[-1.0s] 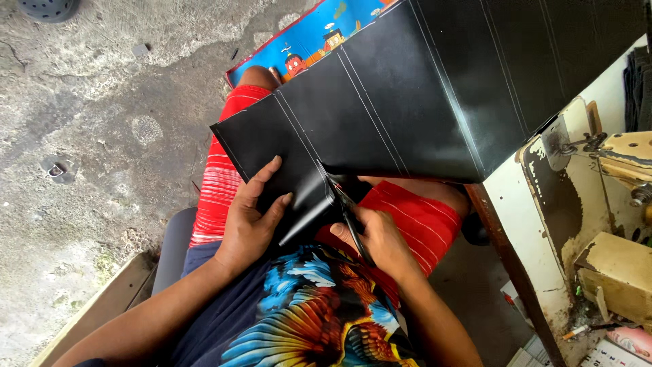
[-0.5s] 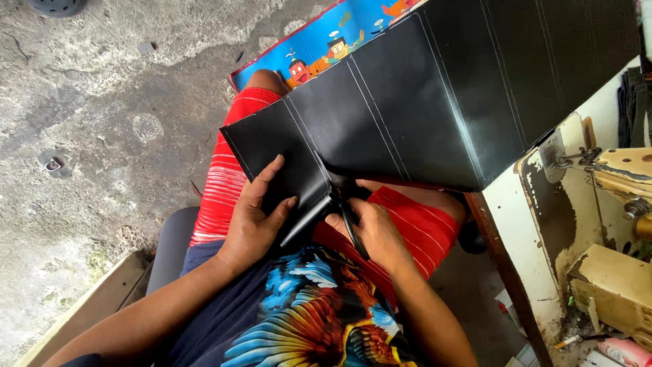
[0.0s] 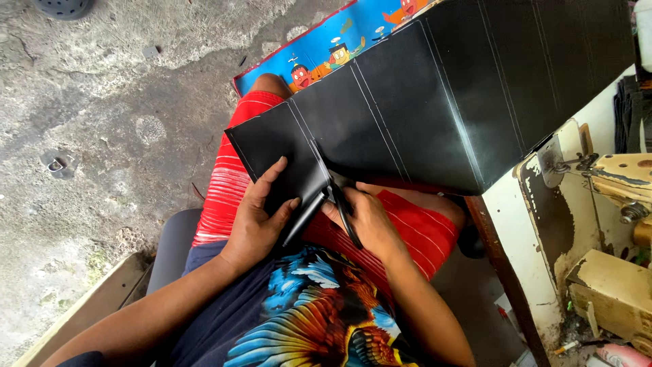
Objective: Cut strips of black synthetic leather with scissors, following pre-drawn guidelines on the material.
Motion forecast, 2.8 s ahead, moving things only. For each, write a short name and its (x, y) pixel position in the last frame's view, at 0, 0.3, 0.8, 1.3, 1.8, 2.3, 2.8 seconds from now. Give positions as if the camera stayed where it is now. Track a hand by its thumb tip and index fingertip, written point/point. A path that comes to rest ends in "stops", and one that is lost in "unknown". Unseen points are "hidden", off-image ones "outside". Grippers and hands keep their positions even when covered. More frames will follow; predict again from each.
black-handled scissors: (332, 188) (331, 186) (326, 174) (322, 164) (320, 161) (314, 152) (314, 148)
right hand: (322, 204)/(339, 214) (323, 206)/(341, 216) (310, 189)/(333, 205) (304, 173)/(326, 190) (306, 171)/(327, 189) (296, 159)/(322, 178) (297, 158)/(325, 178)

